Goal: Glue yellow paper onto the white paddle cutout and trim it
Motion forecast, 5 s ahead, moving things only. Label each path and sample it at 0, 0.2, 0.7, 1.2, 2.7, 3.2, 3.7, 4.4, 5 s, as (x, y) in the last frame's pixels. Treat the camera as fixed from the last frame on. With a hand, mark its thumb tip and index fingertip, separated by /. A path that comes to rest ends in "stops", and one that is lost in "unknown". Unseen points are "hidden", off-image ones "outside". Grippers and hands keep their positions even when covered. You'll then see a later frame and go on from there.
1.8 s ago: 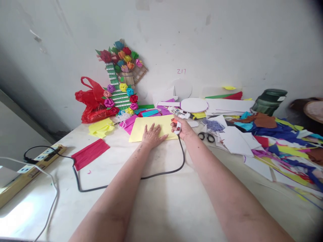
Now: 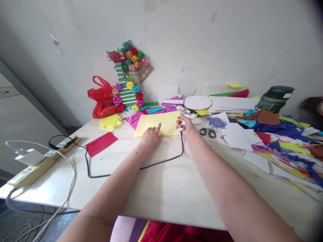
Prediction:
left hand: (162, 135)/(161, 123) (163, 135)/(160, 122) (163, 136)/(160, 124) (163, 136)/(158, 124) (158, 134)/(148, 129) (160, 136)/(153, 128) (160, 136)/(156, 129) (161, 135)/(153, 132) (164, 137)/(164, 134)

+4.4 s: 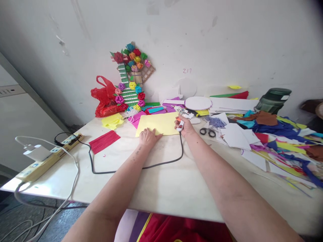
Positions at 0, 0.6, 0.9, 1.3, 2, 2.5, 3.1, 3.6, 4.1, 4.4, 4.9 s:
left hand: (162, 134)/(155, 131) (166, 136)/(165, 133) (155, 127)/(153, 128) (158, 125)/(157, 125) (167, 124)/(163, 119) (169, 125)/(166, 121) (170, 130)/(168, 122) (168, 127)/(170, 125) (171, 131)/(169, 124) (171, 131)/(169, 129) (168, 133)/(166, 125)

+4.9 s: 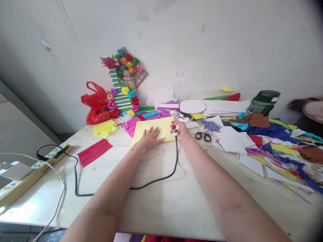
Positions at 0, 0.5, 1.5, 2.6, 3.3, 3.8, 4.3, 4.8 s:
yellow paper with white paddle cutout: (153, 130) (155, 131) (155, 132) (155, 132) (156, 120) (151, 109) (151, 118) (153, 121)
white corded hot glue gun: (178, 122) (178, 122) (177, 122) (176, 122) (186, 114) (194, 114) (188, 121) (182, 121)
left hand: (163, 139)/(160, 130) (152, 132)/(148, 127) (149, 137)/(140, 128) (158, 144)/(154, 133) (149, 127)/(150, 126) (145, 112)/(144, 115) (131, 121)/(133, 125) (133, 123)/(136, 125)
right hand: (174, 119)/(174, 123) (173, 120)/(173, 123) (173, 120)/(173, 123) (173, 119)/(172, 123) (183, 114)/(180, 117) (194, 112)/(189, 116) (184, 119)/(185, 120) (174, 123)/(177, 122)

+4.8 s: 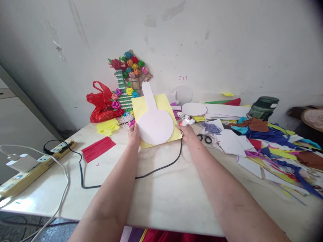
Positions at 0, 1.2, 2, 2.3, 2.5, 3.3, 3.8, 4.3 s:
yellow paper with white paddle cutout: (155, 121) (140, 114) (149, 115) (150, 113) (149, 114) (148, 114) (152, 115) (151, 116)
white corded hot glue gun: (185, 122) (177, 122) (172, 128) (170, 128) (168, 127) (172, 128) stops
left hand: (137, 122)/(139, 125) (133, 124)/(130, 120) (137, 121)/(137, 118) (137, 120)/(136, 117) (137, 120)/(136, 117) (137, 120)/(136, 117) (141, 121)/(139, 117) (142, 123)/(139, 119)
right hand: (176, 124)/(179, 123) (178, 129)/(178, 124) (177, 132)/(175, 127) (176, 132)/(173, 127) (172, 132)/(170, 127) (163, 160)/(163, 155) (155, 141)/(154, 141) (165, 124)/(164, 124)

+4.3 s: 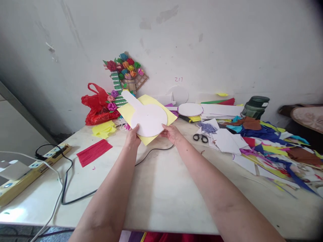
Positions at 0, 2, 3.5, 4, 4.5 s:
yellow paper with white paddle cutout: (148, 118) (157, 110) (159, 115) (158, 110) (161, 109)
left hand: (139, 125)/(135, 121) (161, 127)/(159, 123) (166, 127)/(162, 125) (166, 125)/(161, 121) (167, 125)/(163, 120)

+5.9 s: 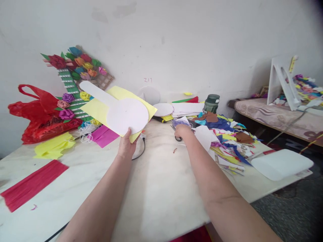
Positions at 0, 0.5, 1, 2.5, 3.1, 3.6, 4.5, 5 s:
yellow paper with white paddle cutout: (121, 112) (116, 112) (119, 112) (110, 124) (114, 122) (115, 123) (117, 125) (118, 125)
black-handled scissors: hidden (175, 134) (162, 128) (138, 148) (141, 147) (142, 145) (140, 148) (140, 148)
left hand: (130, 128)/(127, 124) (126, 128)/(123, 124) (126, 128)/(123, 124) (116, 140)/(113, 137) (119, 139)/(116, 135) stops

